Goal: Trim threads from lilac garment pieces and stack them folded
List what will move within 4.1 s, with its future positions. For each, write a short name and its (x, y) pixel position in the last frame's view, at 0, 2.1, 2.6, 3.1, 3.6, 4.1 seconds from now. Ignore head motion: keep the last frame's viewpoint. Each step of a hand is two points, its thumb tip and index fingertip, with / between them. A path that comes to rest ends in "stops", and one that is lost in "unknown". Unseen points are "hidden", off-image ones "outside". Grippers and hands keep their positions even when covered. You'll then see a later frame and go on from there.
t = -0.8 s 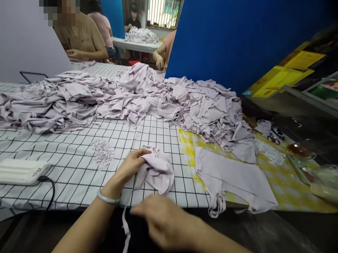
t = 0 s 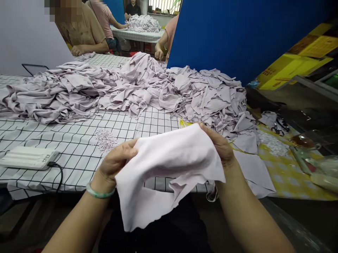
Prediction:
lilac strappy garment: (166, 169) (167, 165) (156, 175) (156, 149) (158, 168) (156, 170)
left hand: (141, 147)/(146, 146) (148, 158)/(159, 157) unknown
right hand: (193, 125)/(189, 129) (158, 162)/(158, 164) (215, 163)/(195, 151) (173, 147)/(176, 136) (194, 168)/(192, 154) (182, 155)/(185, 157)

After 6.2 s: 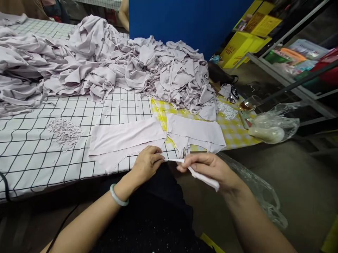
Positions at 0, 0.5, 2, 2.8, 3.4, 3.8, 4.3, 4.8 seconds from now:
lilac strappy garment: (128, 141) (124, 140) (121, 137) (122, 134) (123, 132) (122, 132) (131, 139) (125, 148)
left hand: (164, 159)/(166, 160) (161, 157)/(163, 161) (148, 146)/(145, 150) (141, 137)/(142, 140) (142, 137)/(142, 140) (141, 136)/(142, 139) (140, 143)/(144, 133) (98, 175)/(113, 172)
right hand: (186, 166)/(181, 168) (165, 114)/(160, 119) (148, 151)/(150, 148) (145, 139)/(145, 143) (146, 136)/(145, 139) (143, 137)/(144, 143) (163, 169)/(164, 165) (102, 185)/(103, 191)

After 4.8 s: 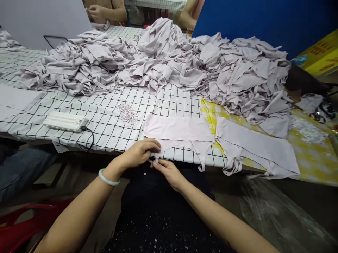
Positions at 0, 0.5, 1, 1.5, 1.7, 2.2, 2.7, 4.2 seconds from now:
lilac strappy garment: (177, 135) (173, 127) (174, 124) (174, 128) (175, 128) (175, 128) (177, 129) (174, 124)
left hand: (149, 151)/(162, 153) (159, 157)/(161, 158) (155, 130)/(159, 135) (161, 140)/(159, 146) (163, 145)/(160, 147) (163, 148)/(160, 152) (159, 132)/(163, 134) (161, 128)/(164, 132)
right hand: (151, 160)/(149, 166) (185, 139)/(173, 134) (157, 135)/(155, 143) (163, 147)/(157, 146) (165, 150)/(158, 149) (165, 153)/(159, 152) (164, 136)/(164, 143) (160, 131)/(160, 135)

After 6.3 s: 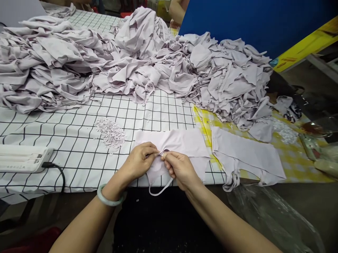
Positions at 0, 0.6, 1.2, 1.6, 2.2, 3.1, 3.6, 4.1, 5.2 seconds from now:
lilac strappy garment: (171, 145) (172, 145) (176, 154) (172, 152) outside (251, 156) (253, 151) stops
lilac strappy garment: hidden hidden hidden hidden hidden hidden outside (12, 163) (149, 137)
left hand: (156, 153)/(162, 158) (157, 154)/(164, 158) (155, 159)/(162, 160) (138, 137)/(133, 137) (253, 173)/(232, 144) (224, 143)/(221, 129) (108, 177)/(90, 171) (18, 207)/(7, 201) unknown
right hand: (163, 157)/(161, 160) (163, 156)/(162, 159) (176, 211)/(167, 197) (201, 136)/(205, 139) outside (274, 155)/(276, 146) (161, 145)/(156, 135) outside (299, 106)/(301, 106)

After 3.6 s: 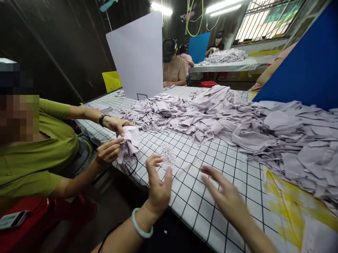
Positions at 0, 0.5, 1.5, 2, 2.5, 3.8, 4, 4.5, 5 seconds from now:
lilac strappy garment: (129, 143) (133, 143) (196, 176) (196, 176) (196, 176) (212, 192) (215, 194) stops
gold-handled scissors: hidden hidden hidden hidden hidden (271, 239) (275, 236) (282, 248) (265, 231)
left hand: (168, 168)/(164, 159) (135, 158)/(133, 155) unknown
right hand: (206, 176)/(204, 169) (138, 141)/(139, 139) unknown

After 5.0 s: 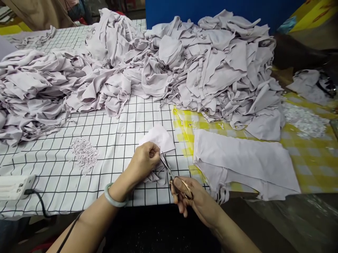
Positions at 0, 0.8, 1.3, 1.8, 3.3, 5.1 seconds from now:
gold-handled scissors: (173, 178) (168, 170) (169, 168) (170, 168) (170, 167) (322, 105)
left hand: (156, 154)/(158, 156) (160, 152)/(158, 155) (163, 153)/(161, 155) (165, 153)/(161, 155) (164, 151)/(163, 154) (144, 171)/(139, 168)
right hand: (173, 177)/(173, 193) (166, 173)/(169, 183) (163, 174)/(171, 181) (164, 174)/(172, 179) (165, 174)/(172, 178) (195, 122)/(194, 125)

